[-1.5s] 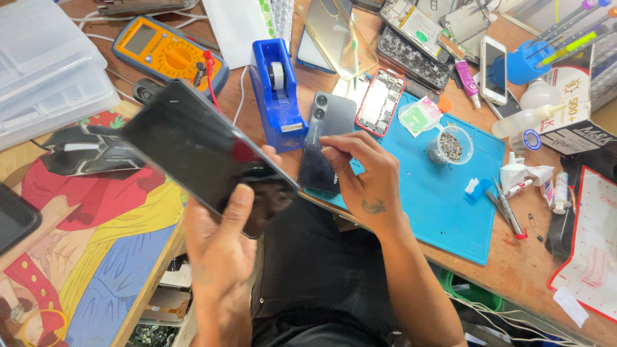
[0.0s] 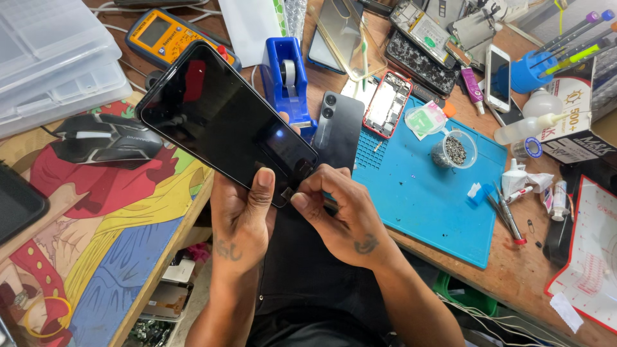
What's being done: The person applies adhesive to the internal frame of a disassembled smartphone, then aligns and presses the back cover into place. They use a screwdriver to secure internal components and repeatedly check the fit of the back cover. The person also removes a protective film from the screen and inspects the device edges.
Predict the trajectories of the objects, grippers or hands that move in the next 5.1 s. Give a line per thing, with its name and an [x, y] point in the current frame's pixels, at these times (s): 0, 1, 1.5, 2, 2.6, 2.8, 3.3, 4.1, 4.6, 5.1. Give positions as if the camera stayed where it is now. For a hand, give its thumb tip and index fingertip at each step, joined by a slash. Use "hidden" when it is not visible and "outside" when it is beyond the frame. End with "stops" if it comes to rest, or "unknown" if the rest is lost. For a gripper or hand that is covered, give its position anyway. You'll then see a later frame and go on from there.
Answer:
black smartphone: [228, 123] [257, 136] [315, 185] [257, 164] [306, 201] [256, 187] [227, 156] [239, 148] [253, 154] [237, 145]
small piece of clear tape: hidden hidden hidden hidden hidden hidden hidden [328, 180] [337, 183] [315, 184]
left hand: [268, 176]/[262, 142] [278, 174]/[280, 135] [310, 203]/[317, 169] [304, 212]/[288, 176] [318, 234]/[323, 216] [276, 216]/[286, 198] [248, 174]/[252, 151] [258, 169]/[264, 143] [254, 161]/[260, 136] [261, 171]/[265, 152]
right hand: [290, 199]/[306, 202] [315, 217]/[310, 198] [340, 193]/[349, 205] [343, 208]/[335, 207] [327, 143]/[322, 141] [311, 116]/[311, 112] [309, 140]/[307, 136] [335, 189]/[335, 196] [345, 192]/[343, 199] [315, 192]/[331, 199]

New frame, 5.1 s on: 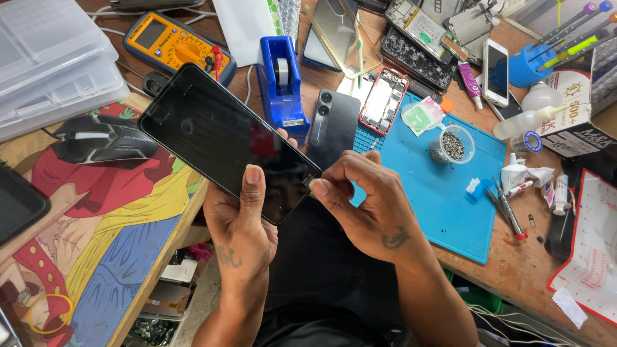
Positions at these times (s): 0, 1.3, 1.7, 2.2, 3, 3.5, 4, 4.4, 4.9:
black smartphone: [229, 143] [270, 169] [275, 172] [216, 158] [199, 144] [219, 137] [225, 136] [229, 137] [249, 147]
left hand: [255, 168]/[258, 149] [270, 182]/[286, 156] [279, 189]/[292, 161] [250, 183]/[237, 153] [228, 163]/[219, 137] [252, 164]/[243, 148] [262, 170]/[259, 161] [255, 167]/[251, 148] [255, 162]/[271, 136]
right hand: [309, 188]/[325, 195] [328, 211]/[329, 188] [325, 173]/[334, 169] [310, 163]/[313, 168] [312, 146]/[315, 143] [290, 198]/[303, 198] [291, 191]/[311, 197] [303, 195]/[305, 182] [309, 202]/[309, 184]

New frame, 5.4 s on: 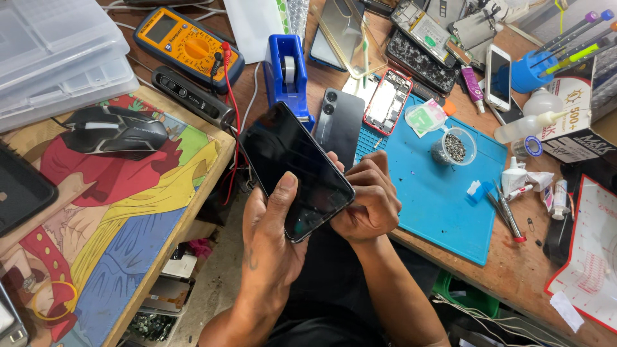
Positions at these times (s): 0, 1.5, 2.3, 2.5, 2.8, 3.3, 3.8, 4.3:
black smartphone: [296, 171] [209, 149] [275, 150] [280, 153] [282, 161] [309, 175] [300, 180] [273, 163]
left hand: [288, 180]/[312, 167] [254, 181]/[235, 154] [300, 192]/[295, 166] [301, 193]/[295, 168] [293, 177]/[291, 170] [329, 219]/[326, 175] [314, 223]/[312, 183] [254, 224]/[269, 168]
right hand: [323, 177]/[343, 190] [308, 133]/[308, 131] [321, 216]/[337, 207] [321, 210]/[337, 204] [324, 225]/[333, 215] [326, 239]/[343, 223] [316, 222]/[329, 206] [337, 176]/[333, 178]

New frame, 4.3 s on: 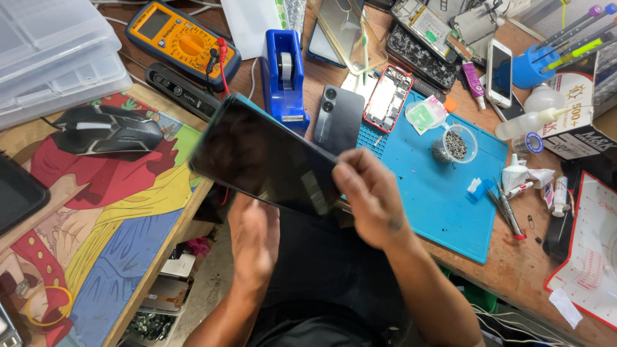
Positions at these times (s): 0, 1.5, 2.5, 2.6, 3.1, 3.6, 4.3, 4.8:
black smartphone: [270, 161] [275, 200] [288, 203] [289, 205] [292, 212] [302, 230] [255, 208] [250, 199]
left hand: [251, 225]/[266, 166] [274, 188]/[280, 182] [291, 198]/[295, 183] [293, 195]/[298, 182] [310, 201]/[311, 192] [304, 217]/[317, 210] [255, 204]/[245, 175] [272, 208]/[257, 180]
right hand: [335, 173]/[331, 176] [330, 173]/[334, 165] [324, 183]/[328, 151] [323, 184]/[321, 166] [323, 201]/[322, 186] [318, 212]/[313, 204] [292, 115]/[293, 115] [308, 152]/[308, 147]

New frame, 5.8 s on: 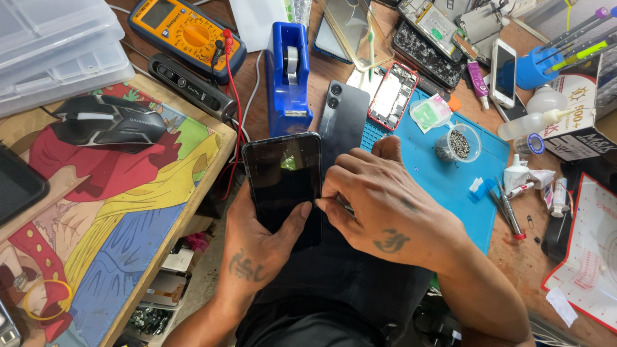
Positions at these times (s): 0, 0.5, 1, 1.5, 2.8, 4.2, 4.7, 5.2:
black smartphone: [283, 191] [273, 192] [269, 199] [268, 199] [301, 221] [213, 160] [209, 152] [254, 154]
left hand: [309, 207]/[295, 180] [302, 203]/[286, 178] [309, 218]/[283, 185] [309, 220]/[284, 185] [316, 249]/[315, 205] [255, 193]/[241, 158] [251, 185]/[239, 155] [278, 196]/[260, 157]
right hand: [321, 208]/[338, 202] [315, 201]/[329, 145] [336, 187]/[330, 192] [322, 212]/[319, 217] [336, 225]/[339, 226] [313, 114]/[319, 98] [300, 129]/[299, 130] [315, 217]/[324, 209]

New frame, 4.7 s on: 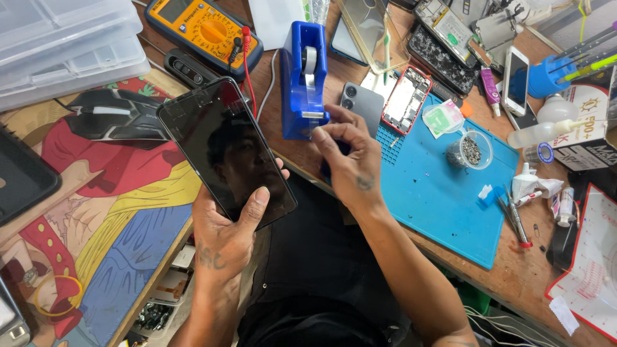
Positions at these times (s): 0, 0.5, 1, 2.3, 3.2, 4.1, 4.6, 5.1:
black smartphone: [228, 154] [271, 158] [284, 160] [299, 179] [321, 194] [272, 206] [289, 211] [307, 218]
left hand: [267, 189]/[257, 158] [293, 201]/[277, 161] [304, 203]/[295, 170] [324, 225]/[315, 176] [205, 242]/[286, 189] [267, 193]/[276, 192] [289, 200]/[295, 193] [311, 208]/[311, 204]
right hand: [315, 134]/[314, 134] [331, 224]/[340, 216] [320, 220]/[344, 212] [344, 216]/[344, 204] [391, 181]/[375, 185] [318, 113]/[317, 113] [342, 182]/[346, 175] [339, 193]/[360, 189]

